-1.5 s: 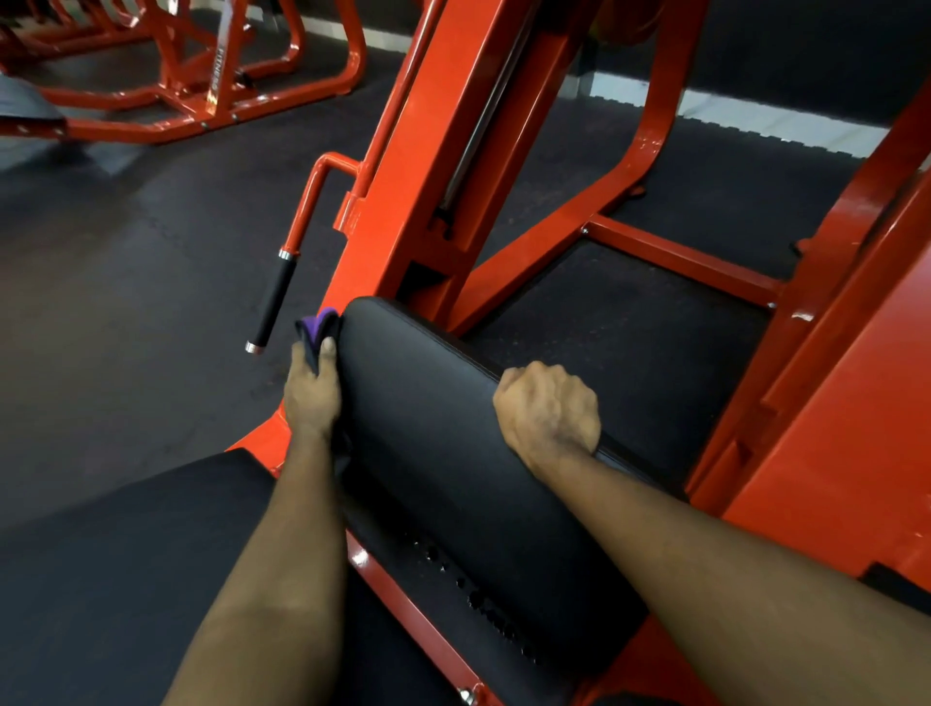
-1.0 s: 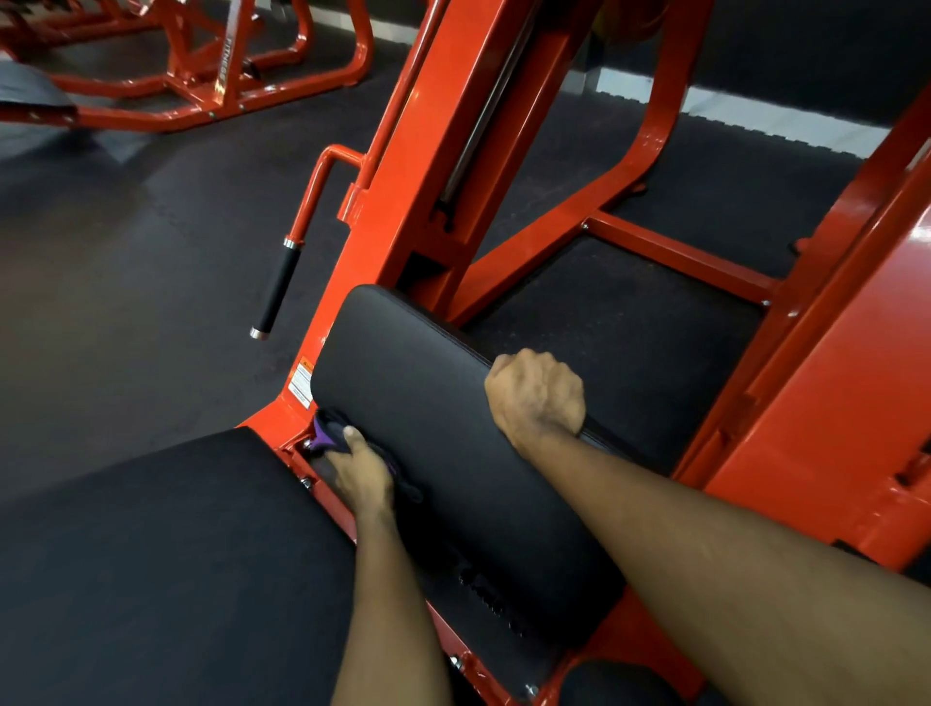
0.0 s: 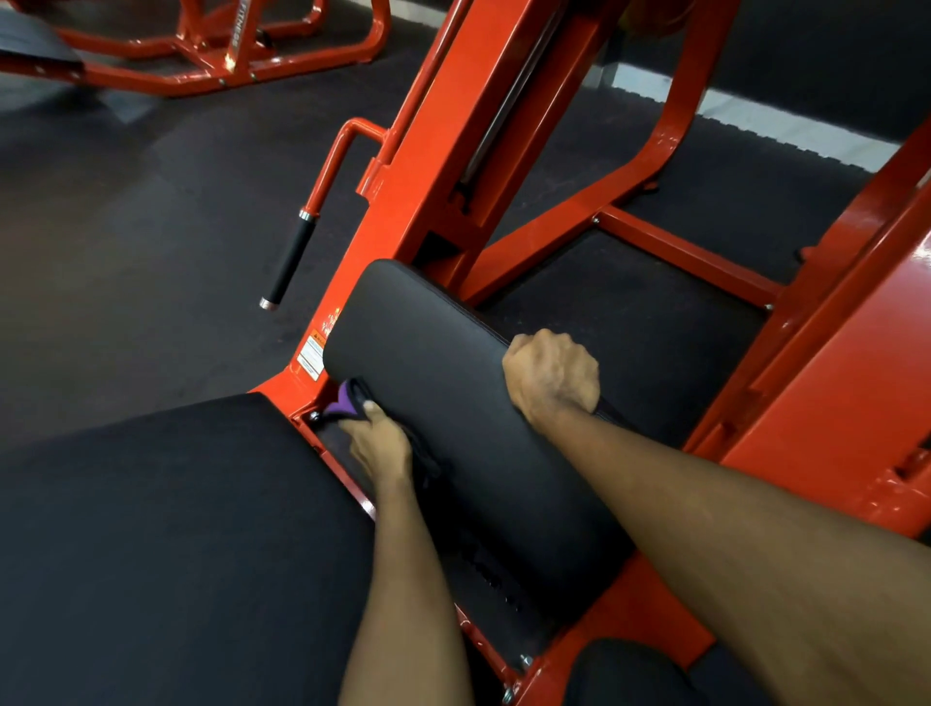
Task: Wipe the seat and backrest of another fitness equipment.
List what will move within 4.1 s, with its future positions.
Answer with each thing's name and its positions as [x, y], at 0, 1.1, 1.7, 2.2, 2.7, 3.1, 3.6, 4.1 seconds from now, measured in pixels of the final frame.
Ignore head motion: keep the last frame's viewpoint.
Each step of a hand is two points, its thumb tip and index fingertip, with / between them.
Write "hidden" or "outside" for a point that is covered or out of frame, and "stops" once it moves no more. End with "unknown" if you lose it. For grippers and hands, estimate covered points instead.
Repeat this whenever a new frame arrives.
purple cleaning cloth with black trim: [348, 403] [459, 518] [556, 461] [659, 401] [614, 510] [586, 572] [624, 504] [613, 612]
left hand: [361, 404]/[344, 420] [480, 527]/[467, 543] unknown
right hand: [533, 331]/[535, 376] [739, 454]/[747, 407] [745, 453]/[756, 408] [748, 454]/[761, 399] [757, 445]/[778, 391] [754, 442]/[775, 391] [755, 442]/[778, 391] [758, 443]/[765, 391]

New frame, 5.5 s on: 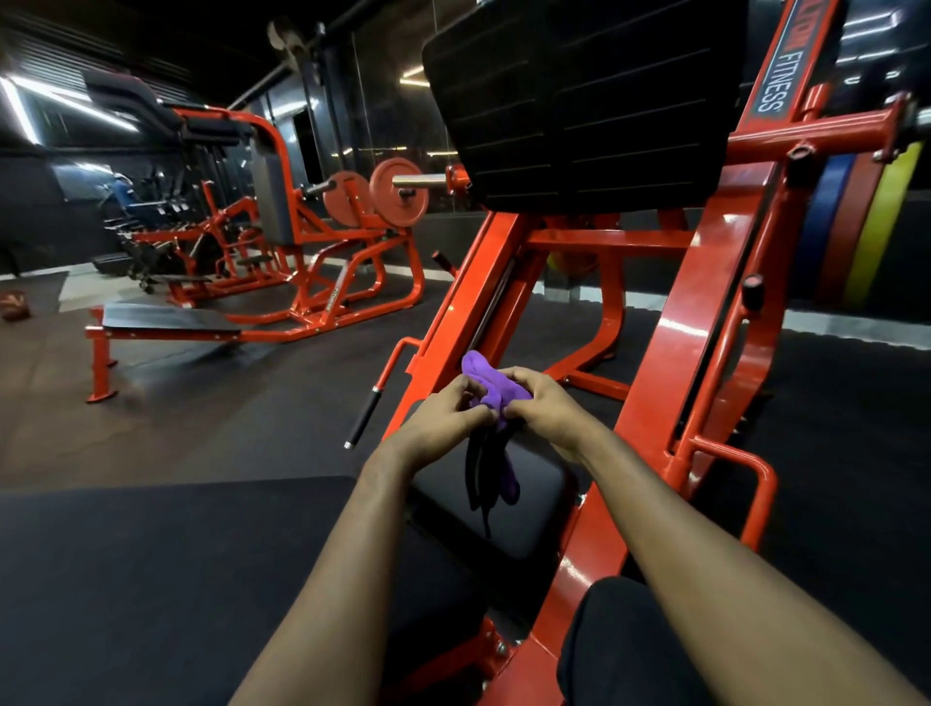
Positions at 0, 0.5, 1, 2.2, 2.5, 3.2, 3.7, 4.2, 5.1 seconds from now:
purple cleaning cloth with black trim: [495, 422] [499, 437] [504, 402] [464, 382] [459, 411] [458, 416] [432, 398] [446, 406] outside
left hand: [499, 416]/[491, 401] [395, 380]/[408, 374] [370, 342]/[374, 341] [350, 359]/[367, 348] [391, 335]/[406, 324] [440, 347]/[450, 329] [401, 316]/[424, 303] [386, 371]/[403, 359] outside
right hand: [507, 416]/[485, 384] [579, 386]/[578, 378] [627, 340]/[613, 359] [571, 365]/[574, 350] [546, 345]/[534, 333] [491, 360]/[500, 359] [480, 381]/[480, 361] [499, 365]/[501, 360] outside

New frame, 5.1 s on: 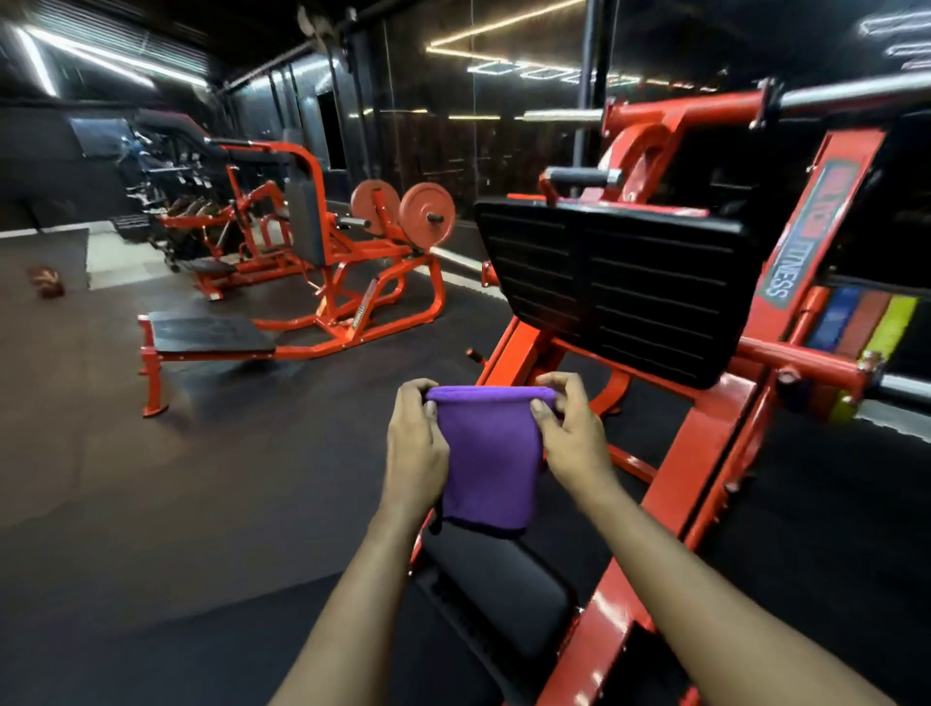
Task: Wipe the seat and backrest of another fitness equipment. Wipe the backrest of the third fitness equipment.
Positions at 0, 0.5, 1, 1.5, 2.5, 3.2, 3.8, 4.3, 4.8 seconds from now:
purple cleaning cloth with black trim: [489, 457] outside hidden hidden outside outside [110, 216] [210, 207] [256, 205]
left hand: [423, 404]/[435, 390] outside unknown
right hand: [537, 403]/[536, 389] [286, 338]/[282, 296] unknown

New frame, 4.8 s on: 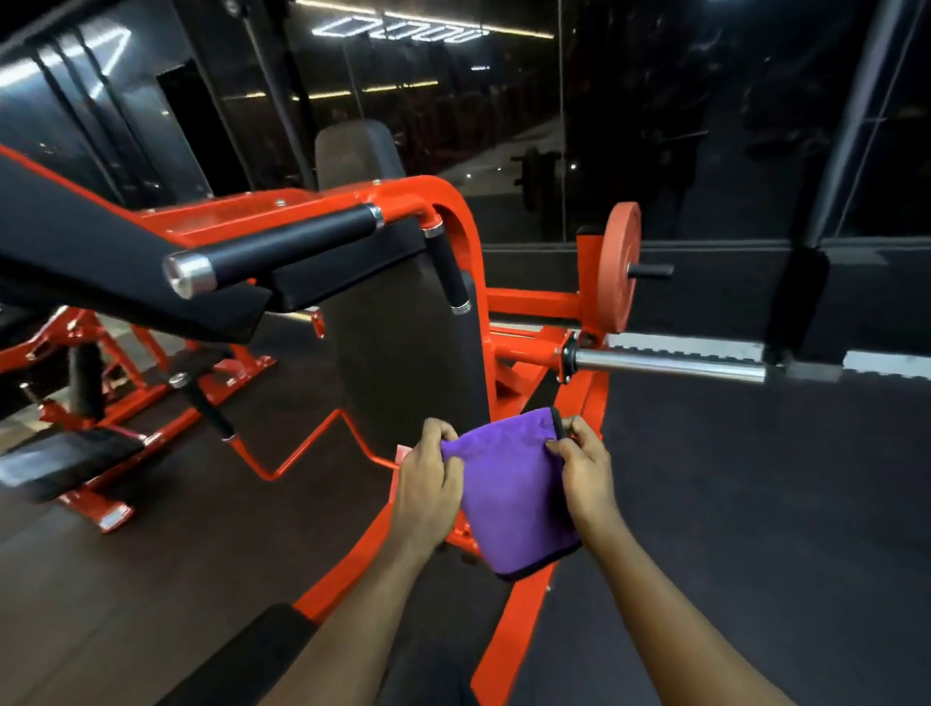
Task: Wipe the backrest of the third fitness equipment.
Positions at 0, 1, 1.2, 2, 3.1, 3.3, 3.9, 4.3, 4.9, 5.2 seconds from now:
purple cleaning cloth with black trim: [514, 492] [433, 506] [383, 505] [349, 321] [325, 256] [324, 256] [337, 247] [351, 251] [371, 220] [372, 234]
left hand: [444, 461]/[454, 447] [410, 466]/[413, 464] [356, 462]/[357, 463] [302, 297]/[301, 285] [321, 280]/[325, 275] [321, 280]/[325, 272] [320, 281]/[324, 272] [320, 283]/[324, 272] [322, 282]/[323, 267] [324, 281]/[329, 267]
right hand: [548, 448]/[555, 453] [456, 497]/[460, 495] [396, 497]/[404, 491] [323, 297]/[332, 287] [333, 272]/[321, 250] [331, 272]/[320, 249] [344, 261]/[331, 241] [357, 265]/[343, 242] [366, 227]/[358, 201] [363, 237]/[357, 213]

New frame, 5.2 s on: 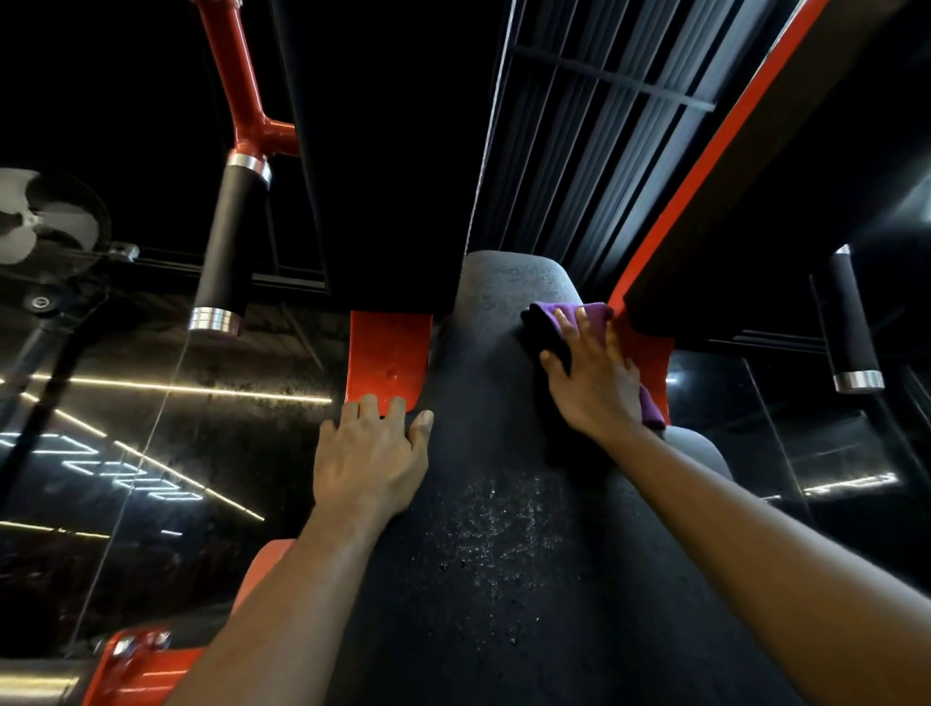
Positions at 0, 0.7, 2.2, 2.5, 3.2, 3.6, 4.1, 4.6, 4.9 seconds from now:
purple cleaning cloth with black trim: [585, 335] [548, 256] [571, 294] [585, 368] [542, 256] [535, 259] [514, 322] [523, 307] [522, 261]
left hand: [425, 412]/[399, 415] [421, 404]/[398, 419] [417, 416]/[396, 426] [415, 414]/[395, 425] [413, 410]/[398, 428] [409, 410]/[396, 428] stops
right hand: [549, 347]/[562, 308] [537, 267]/[538, 256] [545, 316]/[552, 282] [549, 393]/[562, 340] [492, 262]/[498, 240] [484, 267]/[488, 246] [471, 357]/[460, 319] [477, 320]/[471, 286] [486, 270]/[492, 245]

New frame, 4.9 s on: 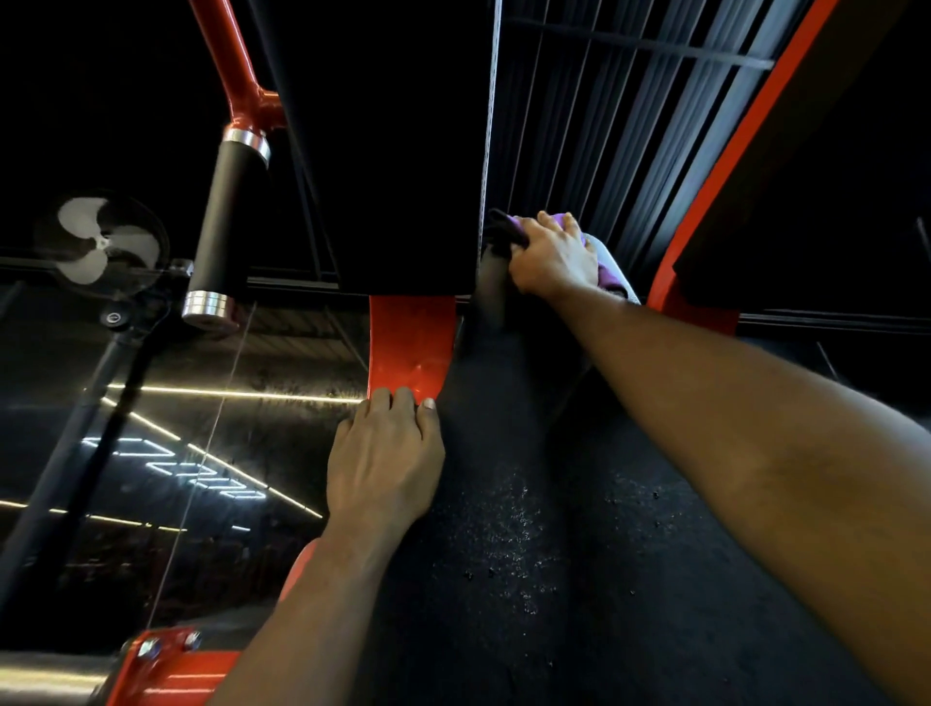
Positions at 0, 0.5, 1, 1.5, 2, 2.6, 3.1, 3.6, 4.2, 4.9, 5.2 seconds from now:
purple cleaning cloth with black trim: [553, 236] [592, 258] [606, 285] [530, 222] [542, 231] [554, 261] [559, 293] [608, 326] [546, 274] [717, 415] [764, 442]
left hand: [423, 396]/[416, 419] [421, 396]/[412, 416] [420, 397]/[414, 411] [418, 399]/[413, 417] [416, 399]/[413, 415] [418, 404]/[413, 420] [412, 406]/[412, 428] [409, 407]/[412, 427] [406, 417]/[409, 421] [547, 456]/[520, 404] [562, 469]/[533, 415]
right hand: [514, 248]/[519, 221] [581, 279]/[597, 255] [578, 293]/[583, 276] [521, 243]/[517, 218] [544, 252]/[531, 226] [537, 286]/[516, 258] [527, 344]/[500, 299] [576, 349]/[566, 300] [527, 300]/[503, 275] [681, 464]/[642, 393] [727, 465]/[699, 392]

